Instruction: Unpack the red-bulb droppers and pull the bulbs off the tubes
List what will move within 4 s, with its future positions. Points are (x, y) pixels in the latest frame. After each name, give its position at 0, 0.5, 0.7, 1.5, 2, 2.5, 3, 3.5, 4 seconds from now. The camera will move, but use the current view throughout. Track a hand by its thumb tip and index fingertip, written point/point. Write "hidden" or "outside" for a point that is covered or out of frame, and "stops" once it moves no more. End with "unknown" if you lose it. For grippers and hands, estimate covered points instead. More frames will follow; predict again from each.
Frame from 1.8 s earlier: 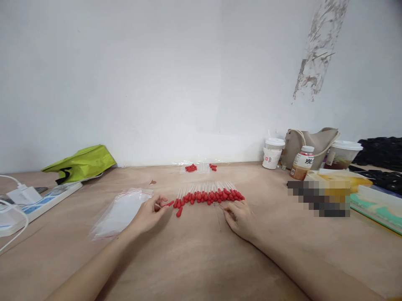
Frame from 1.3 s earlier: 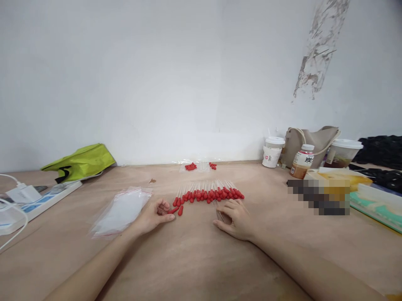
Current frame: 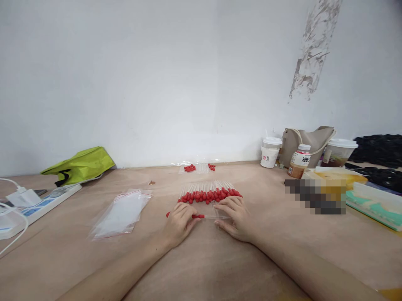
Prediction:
red rubber bulb: (168, 215) (168, 215) (168, 215) (168, 215) (167, 212) (171, 213) (162, 204) hidden hidden
red rubber bulb: (178, 212) (178, 212) (178, 212) (178, 212) (178, 212) (176, 211) (167, 203) (164, 204) hidden
red rubber bulb: (199, 217) (201, 219) (200, 223) (165, 196) (165, 207) hidden hidden hidden hidden
red rubber bulb: hidden hidden hidden hidden hidden hidden hidden (178, 203) (183, 197)
clear dropper tube: (212, 217) (211, 220) (211, 223) (217, 206) (220, 214) hidden hidden hidden hidden
left hand: (198, 218)/(197, 217) (202, 222)/(204, 218) (200, 223)/(200, 225) (169, 198)/(170, 195) (179, 207)/(169, 210) (177, 211)/(173, 214) (169, 203)/(165, 203) (172, 197)/(170, 198) (186, 196)/(185, 195)
right hand: (217, 221)/(214, 208) (215, 220)/(214, 222) (216, 223)/(216, 226) (225, 208)/(219, 208) (224, 212)/(221, 213) (216, 224)/(217, 214) stops

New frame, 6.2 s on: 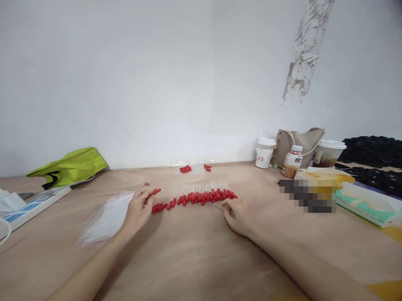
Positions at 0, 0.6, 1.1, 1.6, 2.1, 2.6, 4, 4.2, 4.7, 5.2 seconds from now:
red rubber bulb: (156, 191) (154, 199) (153, 206) (152, 207) hidden hidden hidden hidden hidden hidden
red rubber bulb: hidden hidden hidden hidden hidden (168, 203) (198, 222) (200, 224) (172, 199) (157, 199)
clear dropper tube: (218, 206) (217, 209) (213, 215) hidden hidden hidden hidden hidden hidden hidden
clear dropper tube: hidden hidden hidden hidden hidden hidden (209, 222) (209, 223) (218, 205) (216, 212)
left hand: (154, 195)/(158, 189) (156, 201)/(154, 198) (158, 202)/(155, 201) (154, 201)/(153, 207) (171, 210)/(170, 203) (170, 206)/(169, 207) (200, 226)/(204, 219) (200, 226)/(203, 227) (172, 203)/(177, 197) (159, 201)/(157, 197)
right hand: (226, 209)/(222, 209) (223, 211)/(218, 211) (219, 212)/(215, 209) (218, 208)/(215, 212) (220, 207)/(217, 212) (219, 208)/(216, 212) (212, 221)/(209, 221) (213, 224)/(211, 226) (225, 206)/(221, 206) (220, 211)/(216, 210)

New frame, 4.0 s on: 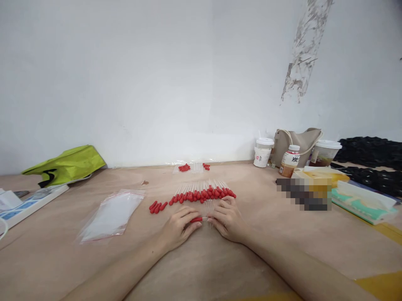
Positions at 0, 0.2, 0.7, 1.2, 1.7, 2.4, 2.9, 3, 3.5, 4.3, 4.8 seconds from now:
red rubber bulb: (197, 220) (199, 222) (171, 197) (155, 197) (153, 204) (153, 204) (152, 205) (152, 205) (152, 205) (152, 205) hidden
red rubber bulb: hidden hidden hidden (171, 202) (171, 202) (168, 191) (196, 212) (197, 211) (197, 217) (186, 213) (156, 197)
clear dropper tube: (207, 219) (207, 221) (217, 203) (214, 210) hidden hidden hidden hidden hidden hidden hidden
clear dropper tube: hidden hidden hidden hidden hidden (176, 182) (209, 210) (210, 210) (205, 217) (214, 209) (217, 202)
left hand: (198, 223)/(203, 217) (198, 223)/(201, 224) (171, 201)/(176, 195) (158, 199)/(156, 195) (162, 200)/(159, 202) (166, 192)/(165, 194) (191, 213)/(194, 213) (191, 215)/(194, 214) (200, 219)/(200, 218) (188, 213)/(191, 215) (156, 197)/(156, 193)
right hand: (211, 219)/(207, 219) (211, 221)/(210, 223) (223, 204)/(220, 204) (219, 209)/(214, 208) (219, 204)/(214, 203) (222, 202)/(218, 201) (212, 215)/(209, 202) (211, 215)/(206, 206) (209, 217)/(205, 217) (221, 209)/(217, 211) (225, 205)/(222, 207)

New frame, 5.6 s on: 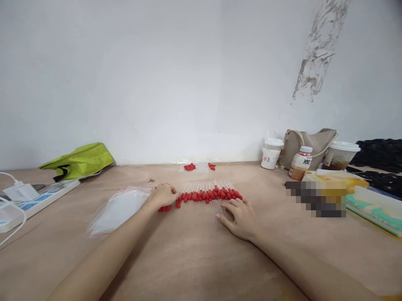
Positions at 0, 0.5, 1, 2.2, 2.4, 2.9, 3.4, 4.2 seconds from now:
red rubber bulb: (180, 198) (173, 184) (193, 216) (196, 224) (185, 217) (158, 191) (160, 198) hidden
clear dropper tube: hidden (180, 175) (206, 214) (206, 224) (213, 217) (214, 204) (210, 209) hidden
left hand: (181, 192)/(176, 198) (177, 185)/(173, 193) (193, 217)/(189, 220) (193, 223)/(196, 227) (184, 216)/(188, 218) (157, 193)/(157, 189) (165, 199)/(162, 196) (182, 191)/(177, 194)
right hand: (220, 214)/(221, 208) (230, 200)/(228, 204) (213, 223)/(210, 210) (214, 223)/(214, 226) (220, 217)/(219, 220) (220, 206)/(215, 206) (211, 212)/(211, 214) (205, 236)/(208, 215)

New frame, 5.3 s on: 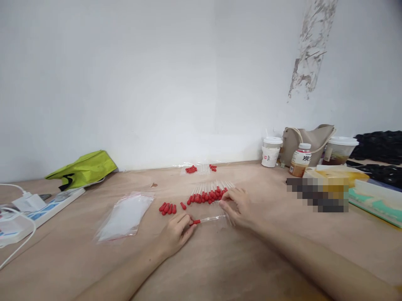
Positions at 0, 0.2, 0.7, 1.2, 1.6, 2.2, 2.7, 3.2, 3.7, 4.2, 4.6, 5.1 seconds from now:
red rubber bulb: (196, 222) (195, 222) (199, 224) (199, 230) (179, 204) (164, 202) (165, 207) hidden hidden hidden hidden hidden
red rubber bulb: hidden hidden hidden hidden hidden (189, 201) (189, 201) (189, 201) (189, 200) (191, 204) (201, 220) (203, 224)
clear dropper tube: (212, 218) (208, 220) (208, 224) (209, 228) (216, 211) (222, 204) (220, 214) hidden hidden hidden hidden hidden
clear dropper tube: hidden hidden hidden hidden hidden hidden hidden hidden hidden (203, 198) (212, 218) (212, 223)
left hand: (193, 226)/(191, 230) (193, 227)/(192, 230) (201, 228)/(204, 221) (200, 229)/(197, 232) (176, 207)/(180, 203) (167, 204)/(165, 201) (172, 208)/(171, 207) (176, 206)/(174, 202) (189, 196)/(186, 200) (191, 206)/(192, 209) (199, 221)/(199, 225) (201, 224)/(203, 224)
right hand: (220, 203)/(222, 204) (212, 226)/(210, 215) (213, 223)/(212, 225) (216, 228)/(216, 230) (224, 211)/(222, 213) (225, 205)/(222, 206) (216, 221)/(218, 212) (224, 209)/(224, 208) (231, 203)/(231, 209) (234, 198)/(230, 196) (219, 219)/(213, 215) (215, 223)/(215, 226)

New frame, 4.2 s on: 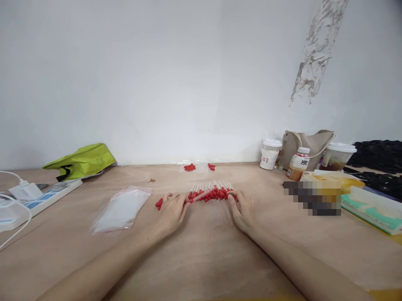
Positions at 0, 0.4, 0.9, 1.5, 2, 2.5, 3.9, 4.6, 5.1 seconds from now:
red rubber bulb: (188, 201) (197, 217) (198, 221) (190, 220) (164, 194) (169, 203) hidden hidden hidden
red rubber bulb: hidden (189, 196) (189, 196) (189, 196) (189, 196) (189, 196) (192, 213) (196, 216) (198, 222)
clear dropper tube: (200, 196) (208, 216) (208, 221) (210, 221) (224, 200) (220, 210) hidden hidden hidden
clear dropper tube: hidden hidden hidden hidden (193, 187) (193, 187) (209, 211) (208, 216) (207, 221)
left hand: (187, 203)/(188, 206) (195, 218)/(194, 222) (197, 221)/(199, 222) (189, 222)/(192, 225) (161, 195)/(163, 187) (175, 204)/(177, 203) (187, 216)/(188, 218) (198, 222)/(199, 214) (197, 221)/(199, 223)
right hand: (231, 197)/(227, 195) (214, 217)/(209, 213) (211, 221)/(210, 223) (216, 220)/(218, 225) (229, 201)/(225, 201) (223, 208)/(222, 209) (229, 196)/(227, 202) (213, 216)/(208, 215) (213, 219)/(213, 223)

